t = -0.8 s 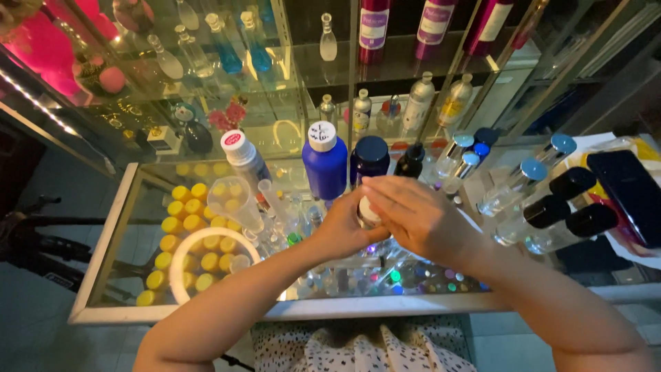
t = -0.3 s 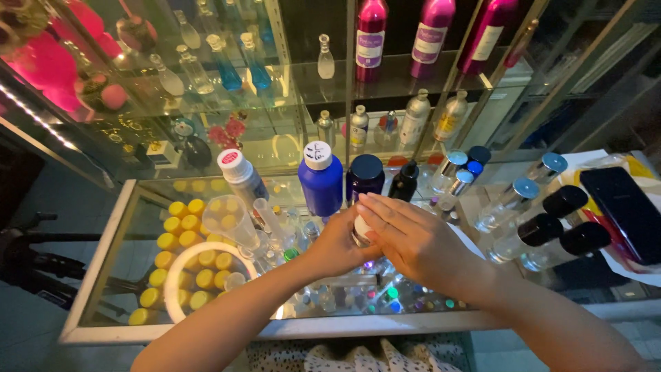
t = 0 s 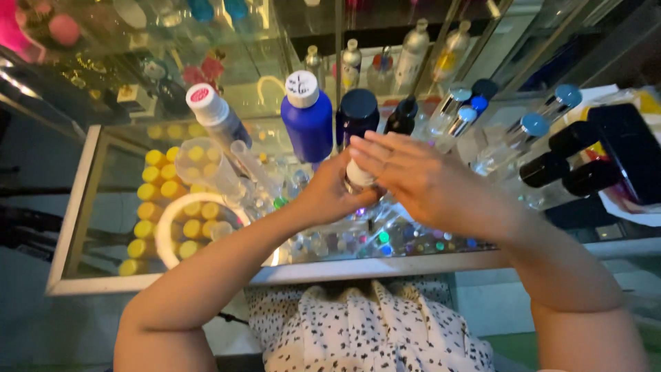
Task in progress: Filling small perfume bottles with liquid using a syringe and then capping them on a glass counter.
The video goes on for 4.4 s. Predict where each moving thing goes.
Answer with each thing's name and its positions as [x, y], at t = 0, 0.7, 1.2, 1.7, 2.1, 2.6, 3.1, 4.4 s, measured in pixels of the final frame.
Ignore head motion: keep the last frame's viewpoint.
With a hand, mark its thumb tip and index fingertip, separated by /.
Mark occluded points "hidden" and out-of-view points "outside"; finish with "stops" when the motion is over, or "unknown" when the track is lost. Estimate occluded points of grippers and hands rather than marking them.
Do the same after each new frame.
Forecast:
right hand: [385, 184]/[352, 152] [393, 184]/[356, 155] [395, 184]/[354, 155] [398, 182]/[354, 157] [400, 182]/[352, 161] [393, 184]/[359, 149] [400, 206]/[407, 191] [380, 179]/[354, 146]

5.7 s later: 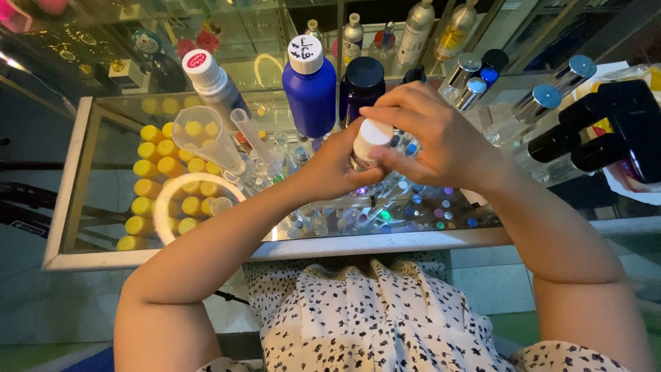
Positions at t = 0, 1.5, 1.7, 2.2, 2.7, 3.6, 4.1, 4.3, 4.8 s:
small silver aluminium bottle: [368, 153] [370, 154] [369, 154] [370, 152] [370, 157] [287, 107] [228, 71] [230, 94] [246, 114]
plain white screw cap: [375, 133] [375, 135] [375, 135] [376, 134] [375, 139] [282, 70] [223, 26] [224, 51] [239, 79]
left hand: [380, 171]/[384, 125] [390, 173]/[384, 137] [389, 174]/[383, 138] [387, 170]/[383, 138] [391, 173]/[379, 138] [406, 201]/[395, 149] [405, 204]/[407, 153] [404, 202]/[405, 160] [403, 200]/[406, 168]
right hand: [373, 155]/[363, 109] [425, 119]/[382, 80] [398, 133]/[384, 84] [370, 154]/[373, 113] [364, 157]/[374, 117] unknown

